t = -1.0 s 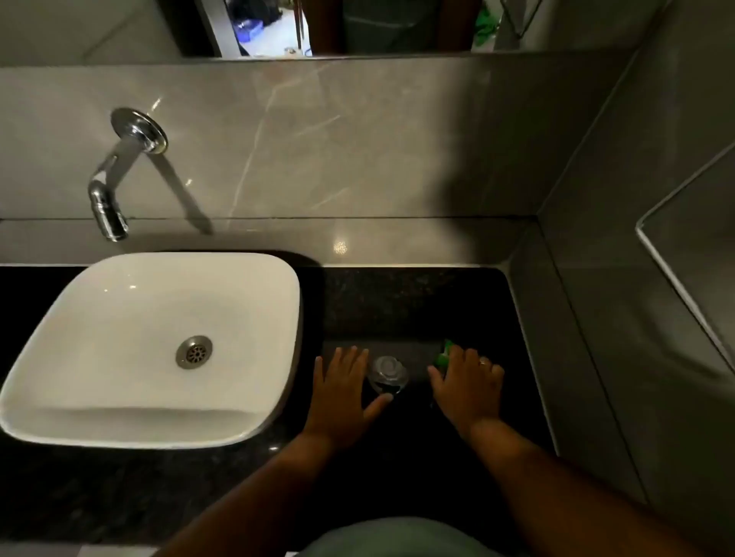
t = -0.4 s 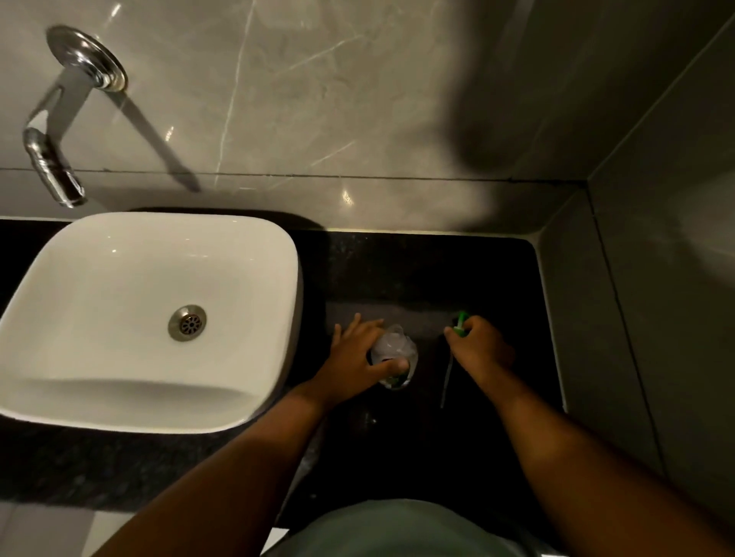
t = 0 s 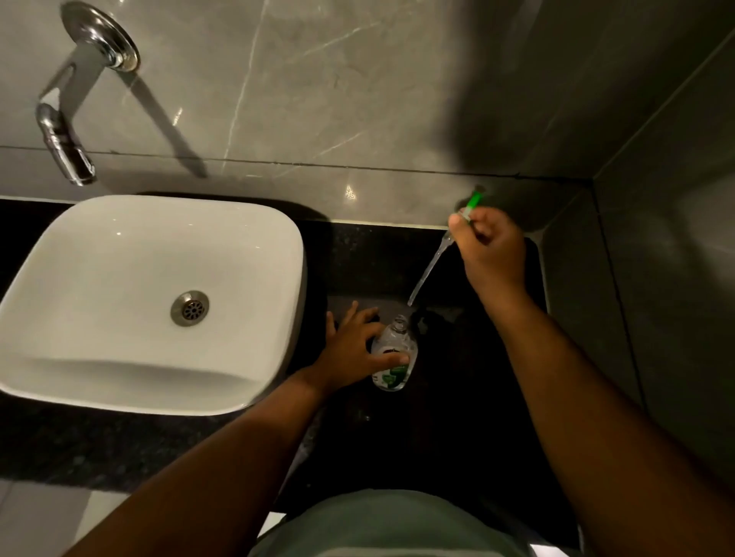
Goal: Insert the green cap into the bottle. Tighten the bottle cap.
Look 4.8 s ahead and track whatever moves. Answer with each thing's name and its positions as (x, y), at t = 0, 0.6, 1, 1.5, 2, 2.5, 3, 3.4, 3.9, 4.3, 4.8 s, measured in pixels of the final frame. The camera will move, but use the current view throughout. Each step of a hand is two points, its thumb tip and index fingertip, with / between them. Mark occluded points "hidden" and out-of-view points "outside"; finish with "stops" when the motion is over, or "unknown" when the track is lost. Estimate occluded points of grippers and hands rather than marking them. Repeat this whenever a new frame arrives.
green pump cap with tube: (465, 216) (437, 248) (430, 247) (407, 310) (413, 311) (406, 306) stops
left hand: (405, 356)/(392, 333) (410, 355)/(395, 327) (410, 356)/(394, 325) (412, 355)/(395, 326) (414, 351)/(401, 319) (413, 347)/(399, 313) (412, 347)/(397, 314) (412, 349)/(398, 314) (413, 354)/(398, 314) (411, 349)/(394, 313) (411, 354)/(404, 312)
right hand: (454, 216)/(461, 225) (428, 251)/(433, 250) (420, 252)/(427, 248) (399, 322)/(405, 311) (396, 319)/(419, 290) (391, 320)/(410, 284) (404, 323)/(418, 282) (401, 327)/(419, 281) (401, 330)/(408, 287) (385, 321)/(414, 291) (389, 325)/(381, 314)

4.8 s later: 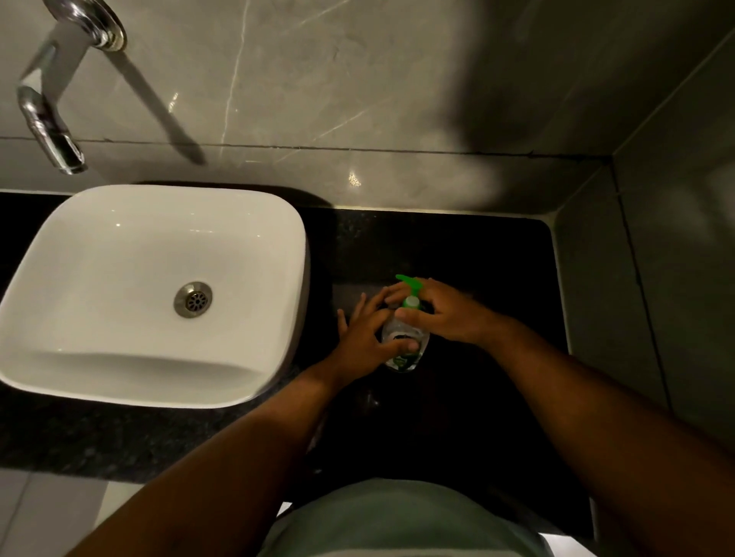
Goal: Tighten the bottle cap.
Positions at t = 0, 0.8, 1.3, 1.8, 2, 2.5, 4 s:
green pump cap with tube: (411, 297) (415, 299) (408, 297) (405, 295) (401, 298) (409, 295) (416, 338)
left hand: (417, 340)/(409, 298) (421, 337)/(403, 309) (419, 333)/(402, 303) (419, 333)/(399, 301) (413, 336)/(396, 305) (418, 336)/(404, 311) (422, 356)/(408, 313)
right hand: (393, 312)/(386, 301) (404, 318)/(422, 269) (409, 313)/(423, 266) (398, 311)/(411, 271) (391, 310)/(407, 272) (391, 309)/(432, 267) (416, 330)/(411, 345)

